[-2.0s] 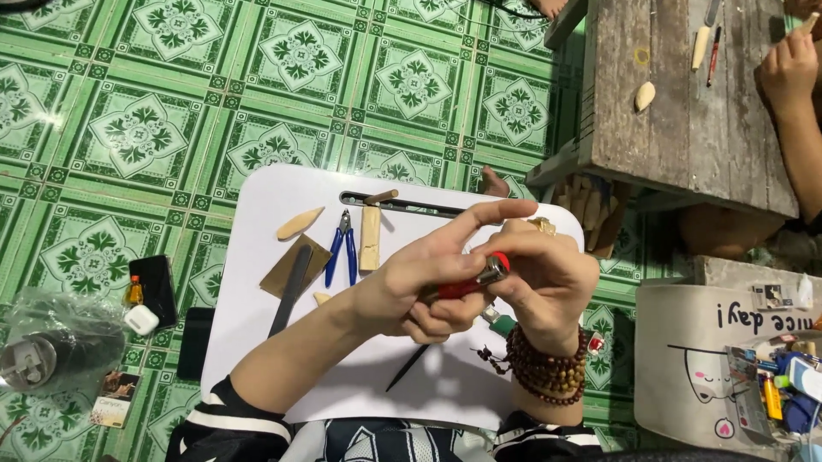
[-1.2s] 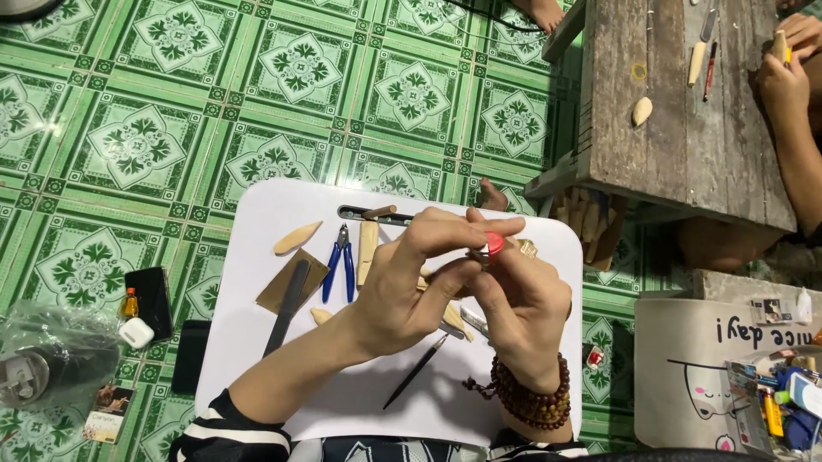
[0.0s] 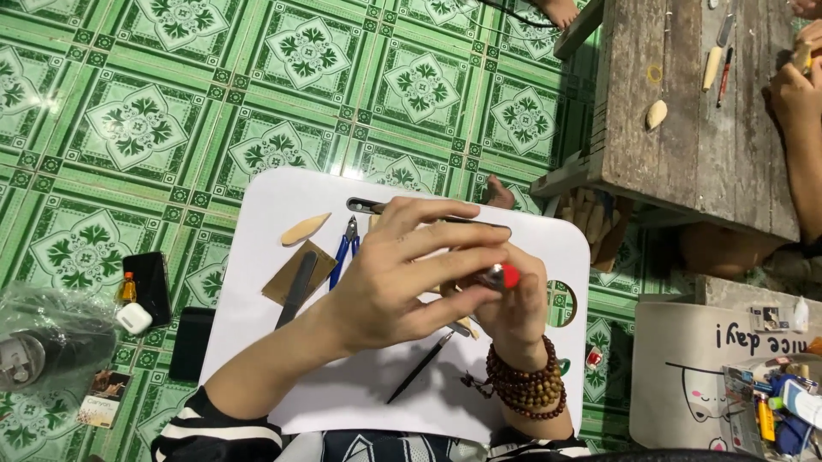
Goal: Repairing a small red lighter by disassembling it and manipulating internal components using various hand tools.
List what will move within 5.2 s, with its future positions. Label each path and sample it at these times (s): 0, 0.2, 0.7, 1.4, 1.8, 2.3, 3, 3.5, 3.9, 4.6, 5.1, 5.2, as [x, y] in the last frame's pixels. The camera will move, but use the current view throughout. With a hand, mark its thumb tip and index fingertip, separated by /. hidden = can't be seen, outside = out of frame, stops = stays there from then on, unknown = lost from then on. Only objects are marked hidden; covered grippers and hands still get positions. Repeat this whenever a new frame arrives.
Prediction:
small red lighter: [501, 277] [500, 276] [467, 299] hidden hidden hidden [460, 322] [446, 324] hidden hidden [456, 319] [457, 320]
left hand: [489, 288]/[502, 255] [483, 292]/[498, 258] [445, 300]/[466, 266] [430, 276]/[479, 304] [430, 278]/[477, 305] [437, 284]/[478, 310] [442, 326]/[460, 303] [425, 292]/[460, 287] [446, 299]/[478, 316] [447, 305]/[476, 325] [449, 328]/[441, 311] [449, 329]/[441, 314]
right hand: [527, 274]/[465, 262] [522, 281]/[461, 282] [483, 300]/[443, 307] [446, 306]/[424, 306] [441, 320]/[426, 310] [450, 325]/[433, 318] [471, 319]/[439, 331] [460, 322]/[421, 325] [450, 338]/[441, 335] [452, 328]/[426, 333] [469, 321]/[432, 323] [470, 323]/[432, 323]

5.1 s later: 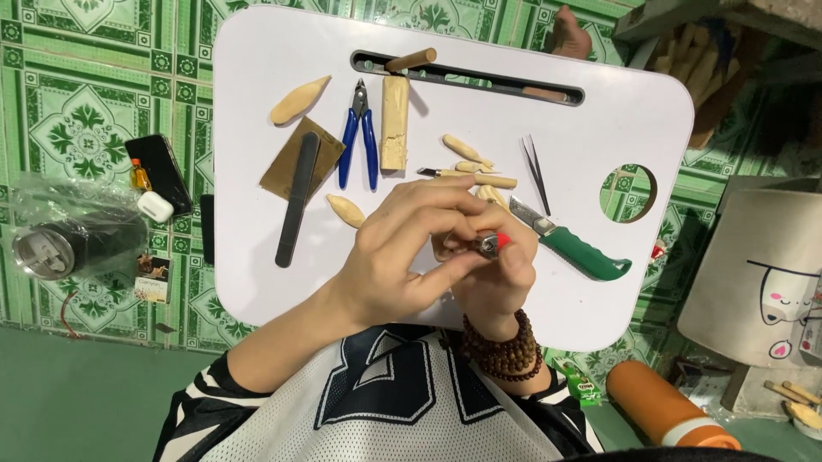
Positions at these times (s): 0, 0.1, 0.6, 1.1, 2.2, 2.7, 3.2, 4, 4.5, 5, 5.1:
small red lighter: [492, 244] [493, 246] [487, 248] hidden hidden hidden hidden hidden hidden [478, 260] [485, 272]
left hand: [482, 257]/[470, 237] [481, 258]/[470, 242] [481, 261]/[468, 246] [493, 266]/[520, 264] [493, 262]/[507, 277] [588, 347]/[610, 366] [462, 284]/[459, 290] [498, 328]/[474, 325] [534, 287]/[532, 295] [496, 269]/[507, 240] [498, 284]/[511, 257]
right hand: [511, 247]/[459, 242] [512, 251]/[459, 242] [500, 253]/[455, 244] [488, 264]/[480, 252] [491, 249]/[487, 246] [466, 226]/[465, 225] [385, 227]/[385, 227] [384, 258]/[393, 260] [494, 295]/[507, 302] [481, 254]/[458, 269] [490, 266]/[464, 296]

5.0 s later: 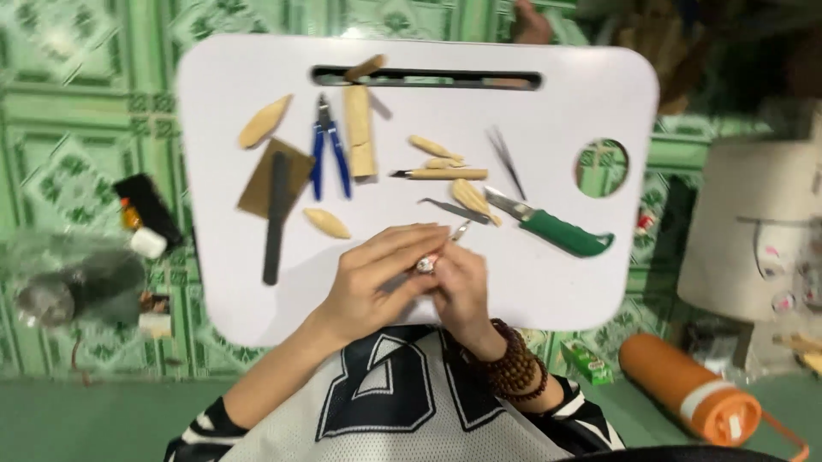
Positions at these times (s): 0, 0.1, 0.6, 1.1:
small red lighter: [428, 264] [437, 275] [520, 304] [514, 317]
left hand: [438, 272]/[444, 240] [447, 285]/[455, 256] [523, 318]/[527, 291] [520, 333]/[521, 315]
right hand: [435, 256]/[418, 275] [444, 267]/[428, 301] [508, 315]/[494, 324] [507, 341]/[502, 330]

